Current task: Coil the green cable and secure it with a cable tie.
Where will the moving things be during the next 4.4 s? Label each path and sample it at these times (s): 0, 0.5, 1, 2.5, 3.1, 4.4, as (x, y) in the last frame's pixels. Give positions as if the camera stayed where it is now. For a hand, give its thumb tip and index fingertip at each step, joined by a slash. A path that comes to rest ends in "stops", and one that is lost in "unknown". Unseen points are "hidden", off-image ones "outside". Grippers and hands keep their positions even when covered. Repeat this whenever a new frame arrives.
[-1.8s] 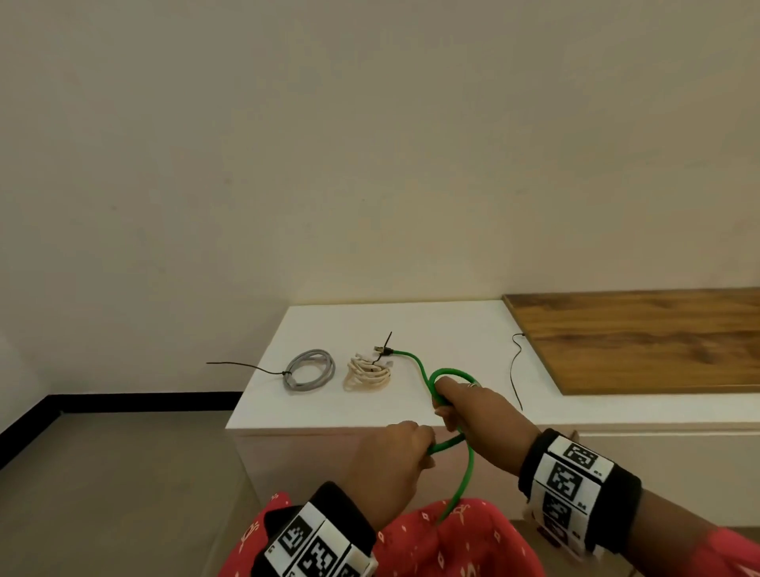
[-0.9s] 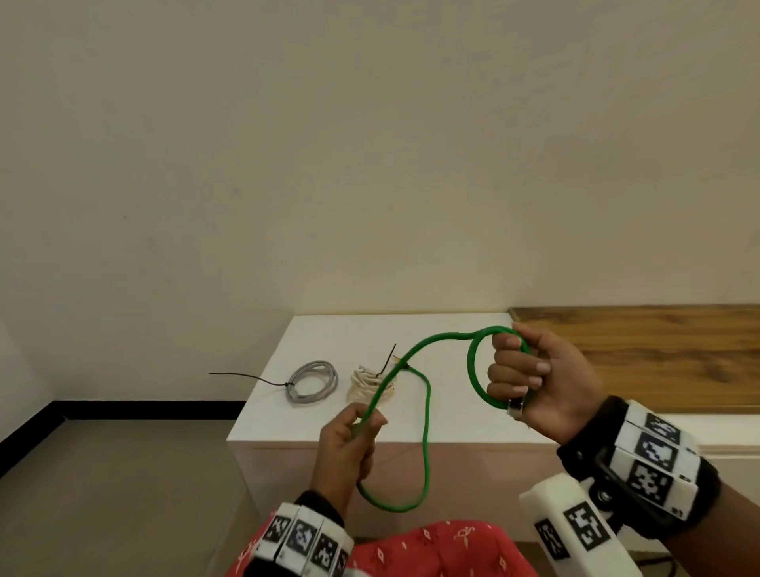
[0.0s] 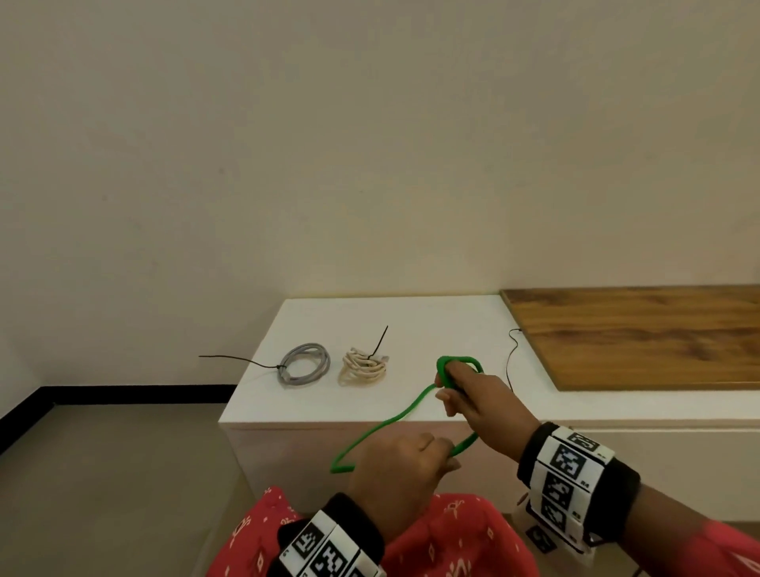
green cable: (451, 393) (433, 431) (425, 444) (433, 411) (482, 364) (440, 433)
left hand: (459, 462)/(444, 469) (432, 410)/(388, 404) (432, 390)/(409, 396) (455, 434)/(425, 418) (378, 402)/(394, 392) (452, 405)/(436, 412)
right hand: (435, 386)/(438, 391) (417, 398)/(419, 441) (433, 362)/(410, 431) (426, 399)/(434, 433) (494, 321)/(477, 340) (425, 363)/(404, 418)

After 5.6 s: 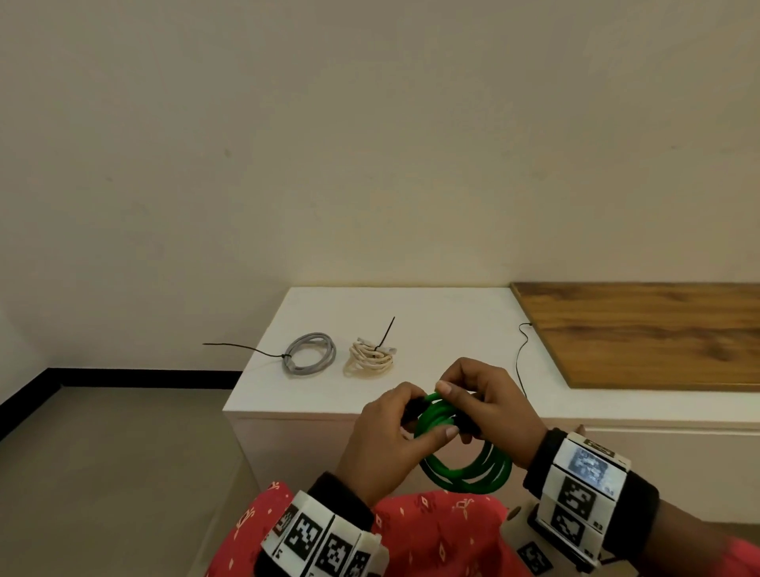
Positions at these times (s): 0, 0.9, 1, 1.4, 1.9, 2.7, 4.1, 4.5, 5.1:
green cable: (461, 446) (448, 403) (442, 391) (430, 378) (421, 381) (419, 390) (413, 391) (405, 389) (408, 388)
black cable tie: (518, 357) (518, 357) (518, 357) (518, 357) (514, 355) (453, 419) (428, 451) (401, 398) (423, 448)
left hand: (459, 430)/(437, 402) (430, 378)/(432, 374) (424, 371)/(427, 366) (415, 361)/(418, 358) (406, 365)/(409, 360) (406, 366)/(403, 359) (398, 381)/(393, 366) (389, 375)/(385, 365) (386, 376)/(382, 365)
right hand: (435, 380)/(441, 393) (442, 354)/(443, 373) (470, 346)/(471, 356) (520, 329)/(528, 336) (511, 333)/(514, 340) (434, 398)/(440, 405) (418, 412)/(404, 408) (418, 417)/(407, 404) (405, 401)/(403, 399)

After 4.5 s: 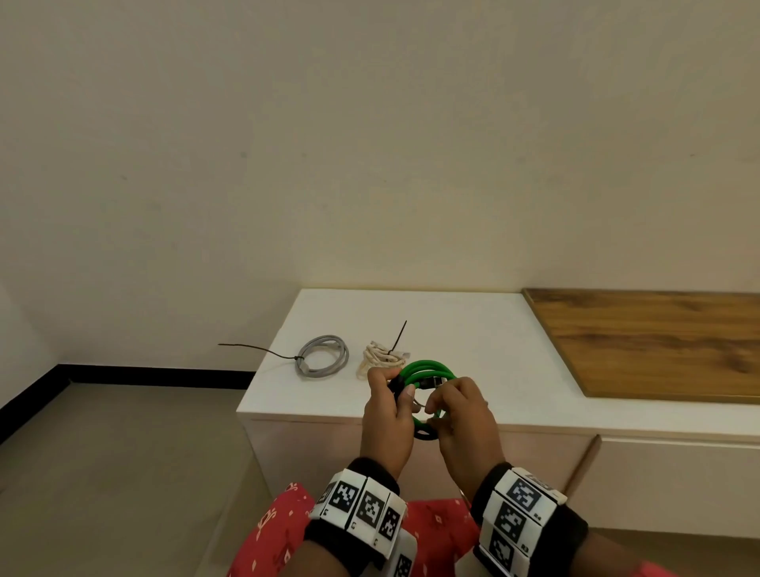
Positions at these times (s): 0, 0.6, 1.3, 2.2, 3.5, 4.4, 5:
green cable: (425, 397) (428, 397) (442, 406) (434, 413) (427, 422) (432, 428) (438, 429)
black cable tie: (423, 407) (446, 460) (433, 410) (425, 418) (427, 489) (443, 436) (463, 468)
left hand: (408, 382)/(405, 372) (406, 384)/(403, 373) (424, 399)/(401, 360) (416, 409)/(405, 386) (402, 399)/(413, 379) (409, 403)/(421, 383) (416, 402)/(430, 379)
right hand: (437, 427)/(427, 413) (425, 410)/(422, 407) (435, 406)/(427, 415) (426, 415)/(418, 423) (451, 430)/(434, 418) (429, 424)/(427, 434) (446, 414)/(448, 435)

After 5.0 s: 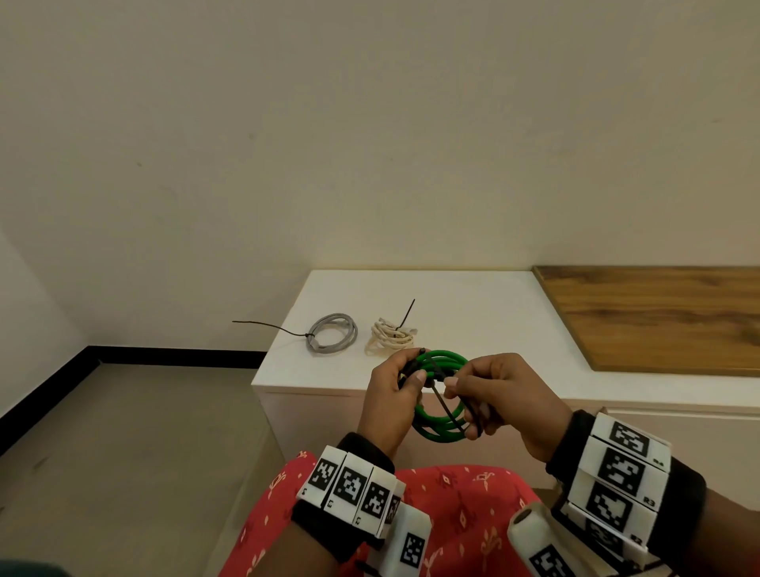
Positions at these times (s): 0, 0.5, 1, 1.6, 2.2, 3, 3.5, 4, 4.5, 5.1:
green cable: (441, 395) (441, 397) (441, 397) (442, 399) (442, 400) (470, 417) (485, 435) (482, 443) (494, 447) (462, 461)
black cable tie: (449, 412) (449, 413) (449, 415) (447, 416) (447, 419) (452, 403) (476, 379) (462, 362) (497, 323) (384, 350)
left hand: (419, 371)/(433, 348) (423, 372)/(434, 348) (423, 371)/(435, 348) (422, 372)/(432, 348) (422, 372)/(431, 348) (447, 383)/(459, 356) (468, 400)/(482, 378) (457, 403)/(476, 391) (477, 404)/(487, 383) (440, 397)/(462, 426)
right hand: (446, 379)/(448, 398) (446, 381)/(448, 399) (448, 382)/(450, 401) (449, 381)/(450, 401) (449, 381)/(450, 400) (453, 371)/(454, 388) (472, 346)/(480, 358) (475, 327)/(464, 331) (484, 346)/(478, 355) (440, 396)/(434, 408)

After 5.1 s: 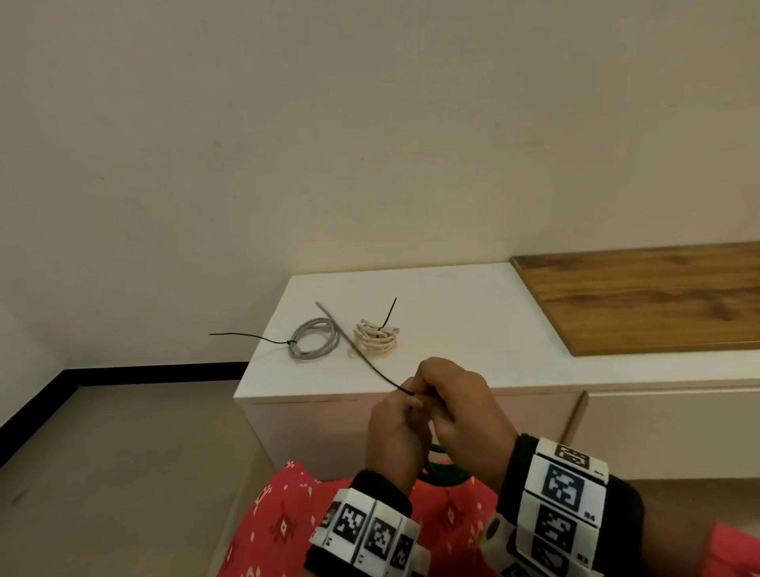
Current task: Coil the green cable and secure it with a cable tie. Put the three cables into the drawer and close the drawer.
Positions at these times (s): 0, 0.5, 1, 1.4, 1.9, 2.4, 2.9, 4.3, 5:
green cable: (443, 458) (414, 403) (419, 406) (423, 405) (427, 382) (441, 329) (443, 337) stops
black cable tie: (360, 353) (352, 325) (341, 317) (355, 330) (372, 313) (407, 282) (407, 298) stops
white drawer: (410, 441) (410, 441) (410, 441) (410, 441) (410, 441) (410, 441) (410, 441) (423, 434) (436, 496)
left hand: (419, 396)/(441, 423) (385, 374)/(399, 363) (385, 375)/(404, 364) (411, 411)/(407, 366) (413, 376)/(402, 353) (420, 332)/(424, 315) (422, 341)/(423, 317) (279, 401)/(248, 405) (253, 471)/(209, 479)
right hand: (417, 396)/(411, 408) (427, 365)/(416, 359) (438, 384)/(427, 379) (439, 385)/(433, 377) (445, 358)/(443, 360) (458, 314)/(455, 322) (478, 324)/(473, 333) (450, 432)/(442, 418) (457, 474)/(464, 477)

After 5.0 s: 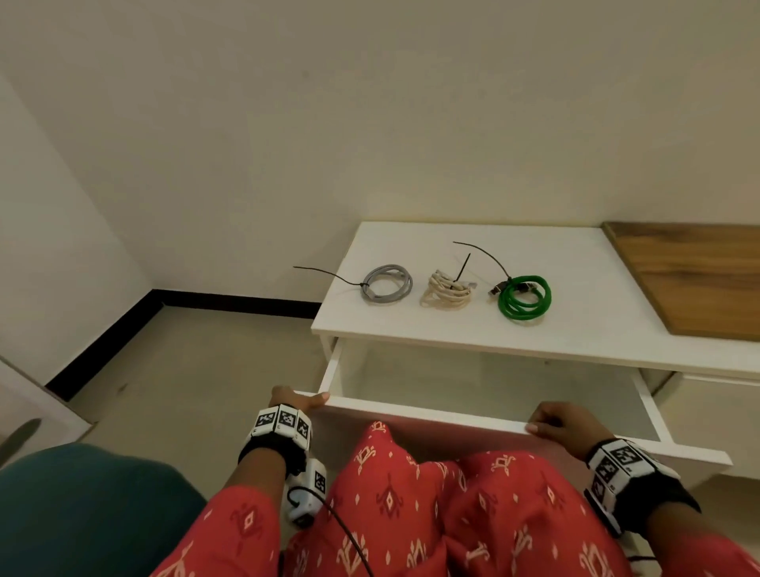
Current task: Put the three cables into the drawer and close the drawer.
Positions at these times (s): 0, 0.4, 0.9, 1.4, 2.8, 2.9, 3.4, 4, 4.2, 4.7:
green cable: (524, 297) (524, 297) (524, 297) (524, 297) (442, 387) (441, 388) (435, 408) (437, 419) stops
black cable tie: (487, 253) (487, 253) (487, 253) (487, 253) (393, 346) (412, 357) (423, 376) (415, 379) stops
coiled white cable: (449, 289) (449, 289) (449, 289) (449, 289) (401, 384) (402, 382) (405, 395) (412, 394) (414, 394) hidden
white drawer: (499, 446) (505, 460) (464, 441) stops
left hand: (328, 395)/(287, 395) (320, 418)/(300, 423) (349, 252)/(331, 229) (458, 285)/(445, 250) (394, 406)/(400, 376) (398, 403)/(401, 373) (387, 407)/(406, 374) (393, 398)/(398, 376) (405, 392)/(402, 382) (410, 327)/(397, 324)
right hand: (525, 430)/(535, 432) (536, 457)/(542, 458) (546, 401)/(557, 402) (525, 301)/(522, 269) (437, 408)/(429, 367) (436, 406)/(433, 370) (429, 421)/(433, 386) (425, 418)/(430, 384) (426, 401)/(432, 378) (414, 354)/(416, 337)

